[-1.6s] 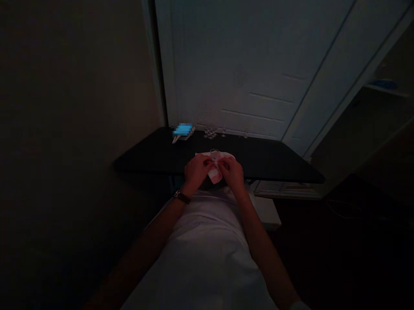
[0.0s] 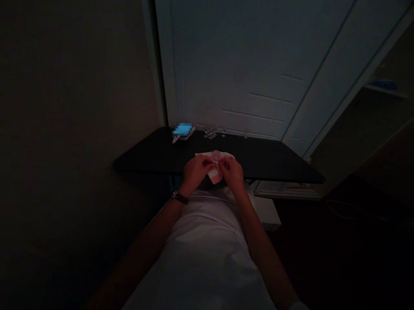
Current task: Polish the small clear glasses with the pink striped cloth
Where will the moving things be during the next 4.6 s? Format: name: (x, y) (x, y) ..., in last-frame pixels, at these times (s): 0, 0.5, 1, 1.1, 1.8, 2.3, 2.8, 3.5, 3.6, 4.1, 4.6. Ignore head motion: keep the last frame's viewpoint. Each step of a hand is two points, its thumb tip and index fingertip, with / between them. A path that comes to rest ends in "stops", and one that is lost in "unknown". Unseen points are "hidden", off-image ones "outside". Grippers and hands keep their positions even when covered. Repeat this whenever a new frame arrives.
small clear glass: (215, 156) (215, 156) (215, 156) (215, 156) (213, 155) (214, 163) (215, 162) (205, 159) (206, 159) (213, 159) (214, 160)
left hand: (213, 165)/(213, 163) (213, 165)/(212, 162) (214, 165)/(213, 163) (213, 164)/(213, 163) (209, 162)/(208, 161) (214, 167)/(213, 166) (213, 165)/(211, 163) (211, 160)/(204, 150) (210, 159)/(204, 149) (214, 165)/(213, 157) (216, 165)/(216, 159)
right hand: (221, 164)/(218, 163) (221, 164)/(217, 163) (222, 163)/(219, 161) (223, 163)/(219, 161) (229, 159)/(226, 158) (225, 162)/(221, 160) stops

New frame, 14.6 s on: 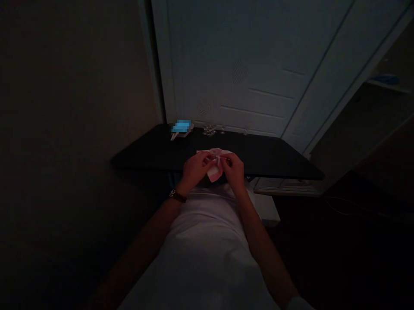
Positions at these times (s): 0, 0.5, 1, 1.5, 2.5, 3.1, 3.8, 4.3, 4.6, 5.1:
small clear glass: (215, 158) (215, 158) (214, 158) (212, 157) (206, 157) (208, 159) stops
left hand: (215, 162)/(215, 157) (214, 165)/(215, 158) (215, 165)/(214, 158) (213, 163)/(213, 156) (211, 163)/(207, 151) (209, 161)/(209, 156) (212, 164)/(214, 157) (208, 162)/(212, 154) (207, 161)/(210, 154) (208, 161)/(209, 158)

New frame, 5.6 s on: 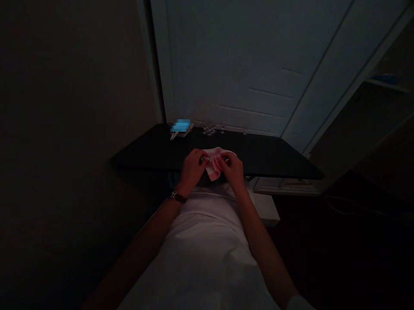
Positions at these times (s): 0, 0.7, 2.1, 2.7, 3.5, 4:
pink striped cloth: (215, 163) (215, 162) (217, 161) (219, 162) (223, 164) (223, 164)
right hand: (219, 158)/(220, 157) (220, 159)/(221, 158) (230, 155)/(229, 154) (237, 157)/(233, 152) (217, 161)/(216, 157) (220, 161)/(217, 157)

